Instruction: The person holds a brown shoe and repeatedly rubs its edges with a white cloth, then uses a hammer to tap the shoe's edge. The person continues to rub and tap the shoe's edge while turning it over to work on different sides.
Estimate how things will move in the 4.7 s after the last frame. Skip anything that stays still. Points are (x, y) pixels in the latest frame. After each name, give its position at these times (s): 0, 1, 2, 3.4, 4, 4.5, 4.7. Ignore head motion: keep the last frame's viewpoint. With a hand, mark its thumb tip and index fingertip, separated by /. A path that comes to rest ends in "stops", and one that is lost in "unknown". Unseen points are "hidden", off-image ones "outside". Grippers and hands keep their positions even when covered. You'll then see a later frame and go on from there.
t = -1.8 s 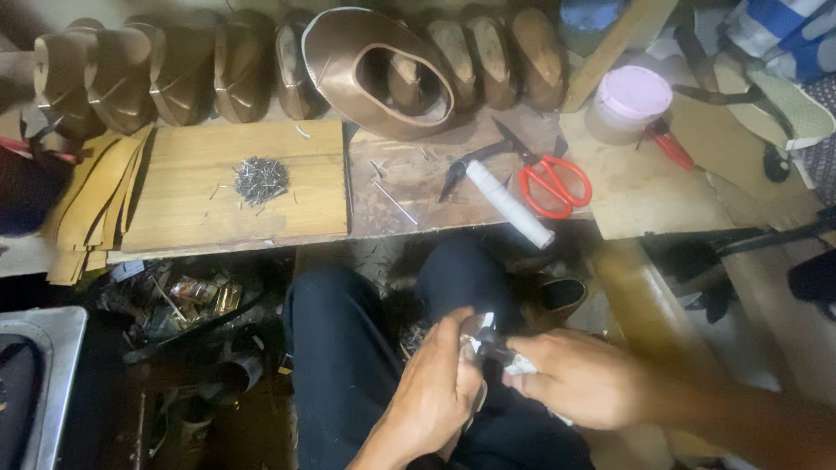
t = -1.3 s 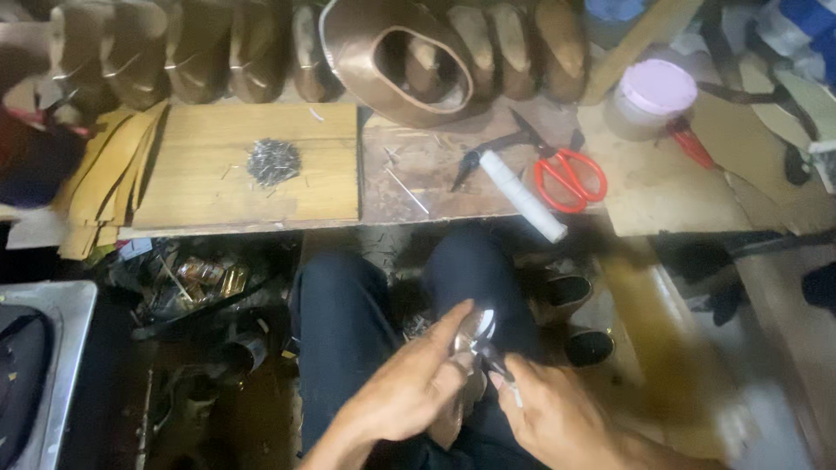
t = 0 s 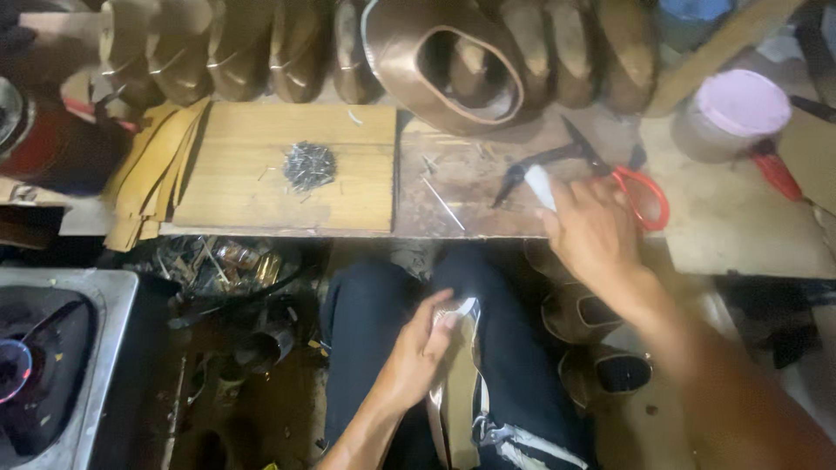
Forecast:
brown shoe on a last: (457, 385) (443, 367) (437, 360) stops
hammer with white-wrapped handle: (546, 193) (499, 324) (486, 320) (482, 357) (524, 397) (499, 320) (476, 311)
left hand: (455, 310)/(456, 282) (447, 308)/(443, 288) (399, 258)/(452, 260) (376, 264)/(437, 255) (391, 260)/(448, 256) (404, 262)/(451, 263) (407, 264)/(445, 266)
right hand: (536, 208)/(543, 169) (482, 341)/(487, 316) (478, 343)/(487, 319) (471, 363)/(471, 328) (502, 395)/(494, 350) (478, 333)/(481, 307) (460, 328)/(469, 297)

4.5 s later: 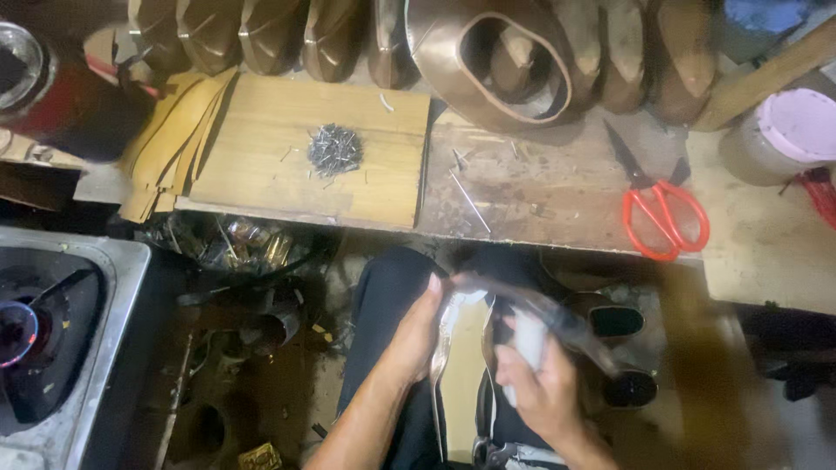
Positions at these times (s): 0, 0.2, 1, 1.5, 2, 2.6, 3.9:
hammer with white-wrapped handle: (529, 337) (504, 324) (497, 327) (492, 329) (492, 330) stops
left hand: (436, 268)/(483, 273) (439, 271)/(476, 274) (455, 293)/(473, 278) (455, 294)/(472, 278) (454, 297)/(468, 280) (455, 301)/(470, 285) (457, 309)/(465, 287)
right hand: (508, 350)/(511, 322) (487, 341)/(498, 309) (478, 347)/(492, 310) (474, 349)/(493, 313) (474, 348)/(490, 313) (474, 352)/(489, 313) (471, 356)/(487, 318)

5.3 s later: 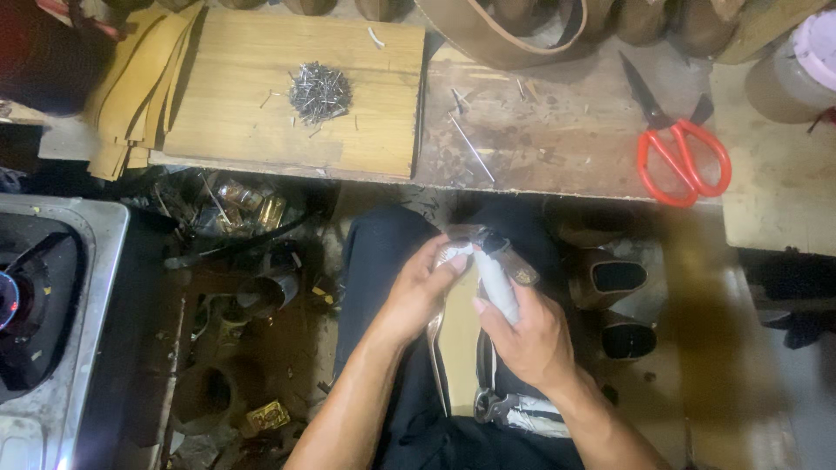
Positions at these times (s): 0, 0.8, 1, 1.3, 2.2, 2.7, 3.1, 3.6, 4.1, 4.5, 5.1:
brown shoe on a last: (460, 332) (462, 334) (461, 332) (461, 332) (481, 383) (448, 379) (441, 376) outside outside (56, 370) (485, 397)
pincers with white-wrapped handles: (522, 413) (522, 413) (522, 413) (522, 413) (522, 413) (522, 413) (531, 443) (510, 411) (483, 407) (524, 319) (584, 427)
hammer with white-wrapped handle: (496, 283) (512, 287) (523, 281) (523, 281) (571, 221) (564, 171) stops
left hand: (468, 255)/(475, 232) (449, 243)/(470, 226) (435, 236)/(476, 230) (436, 239)/(475, 235) (494, 361)/(492, 312) (457, 372)/(441, 301) (444, 373)/(418, 300) outside outside (54, 349)/(19, 273) (501, 403)/(483, 328)
right hand: (473, 299)/(492, 262) (490, 302)/(505, 259) (500, 301)/(514, 258) (501, 300)/(516, 256) (553, 238)/(567, 211) (522, 305)/(522, 288) (515, 450)/(495, 429) (458, 379)/(464, 370) (403, 356)/(414, 344) (376, 337)/(391, 322) (570, 454)/(547, 419)

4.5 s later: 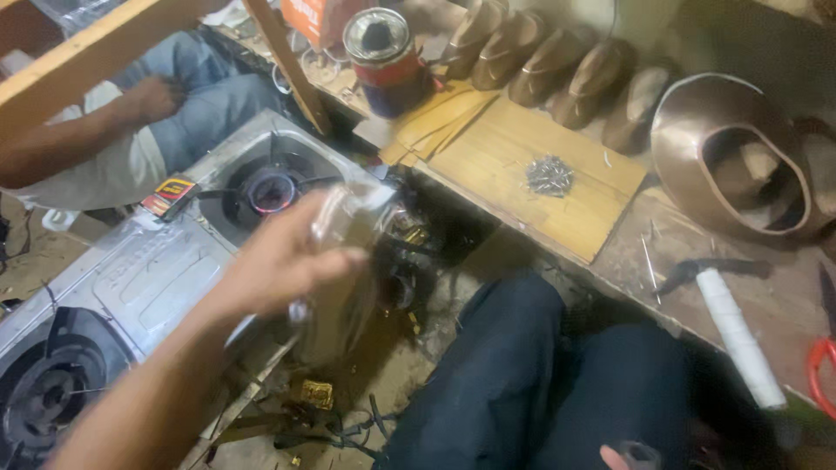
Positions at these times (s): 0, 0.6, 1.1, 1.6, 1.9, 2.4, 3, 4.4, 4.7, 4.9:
brown shoe on a last: (342, 268) outside outside outside outside (634, 461) (604, 468) (646, 376) (675, 340) (669, 336)
pincers with white-wrapped handles: (640, 458) outside outside outside outside outside outside (682, 399) (691, 379) (670, 369)
left hand: (358, 256)/(359, 204) outside/(619, 432) outside outside outside outside/(646, 393) outside/(617, 420) (634, 365)/(647, 315) (676, 320)/(674, 287) (679, 297)/(675, 298)
right hand: (491, 388)/(503, 385) outside outside outside outside outside/(704, 466) outside (691, 436)/(699, 376) (690, 400)/(705, 348) (667, 391)/(689, 340)

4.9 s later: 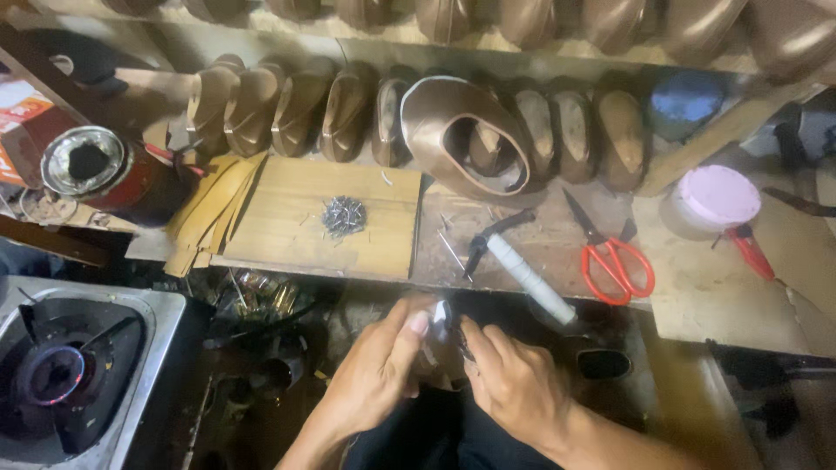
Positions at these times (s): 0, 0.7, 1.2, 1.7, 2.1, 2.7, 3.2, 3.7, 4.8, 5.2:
brown shoe on a last: (435, 342) (449, 392) (444, 382) (450, 395) (445, 409) (435, 416) (440, 419) (436, 430) (428, 422) (447, 426)
pincers with white-wrapped handles: (464, 349) (510, 417) (478, 390) (483, 399) (483, 428) (464, 437) outside (470, 435) (451, 446) (461, 459)
left hand: (420, 318)/(437, 303) (453, 406)/(446, 354) (434, 368)/(443, 337) (437, 379)/(445, 347) (439, 397)/(442, 362) (424, 401)/(428, 365) (427, 442)/(427, 388) (428, 441)/(436, 379) (412, 420)/(420, 383) (428, 441)/(431, 393)
right hand: (470, 366)/(465, 322) (525, 445)/(493, 401) (477, 404)/(474, 361) (491, 418)/(485, 368) (484, 439)/(475, 386) (464, 451)/(461, 403) outside (482, 458)/(466, 403) (456, 463)/(447, 404) outside/(460, 419)

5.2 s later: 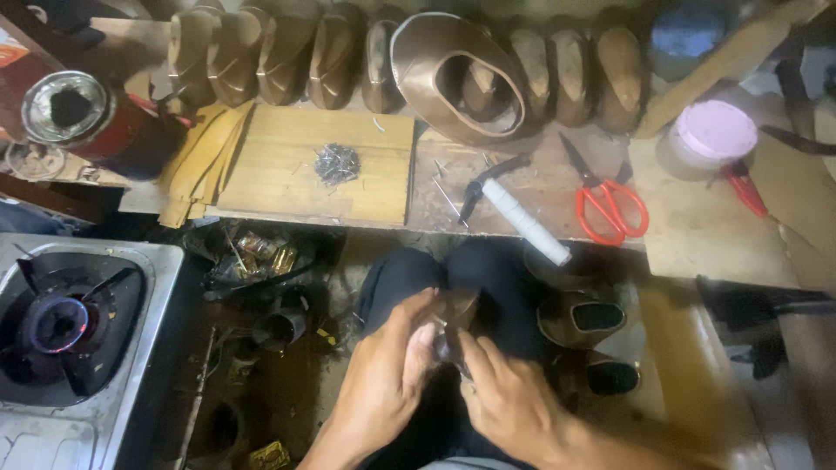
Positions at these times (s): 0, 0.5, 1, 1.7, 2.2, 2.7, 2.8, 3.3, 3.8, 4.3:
brown shoe on a last: (444, 324) (447, 329) (447, 336) (449, 344) (447, 346) (449, 343) (450, 341) (449, 336) (427, 340) (463, 345)
pincers with white-wrapped handles: (458, 362) (466, 384) (469, 410) (482, 427) (471, 421) (490, 431) (475, 414) (461, 406) (451, 400) (488, 427)
left hand: (427, 336)/(429, 296) (440, 356)/(439, 324) (442, 378)/(444, 336) (448, 400)/(447, 359) (428, 389)/(432, 353) (437, 398)/(440, 363) (432, 398)/(436, 361) (425, 382)/(429, 345) (393, 360)/(401, 327) (474, 272)/(458, 266)
right hand: (463, 379)/(457, 326) (471, 401)/(466, 354) (473, 426)/(462, 371) (487, 449)/(477, 406) (469, 448)/(452, 416) (480, 440)/(478, 454) (478, 429)/(478, 432) (463, 415)/(469, 409) (447, 408)/(462, 412) (502, 214)/(515, 181)

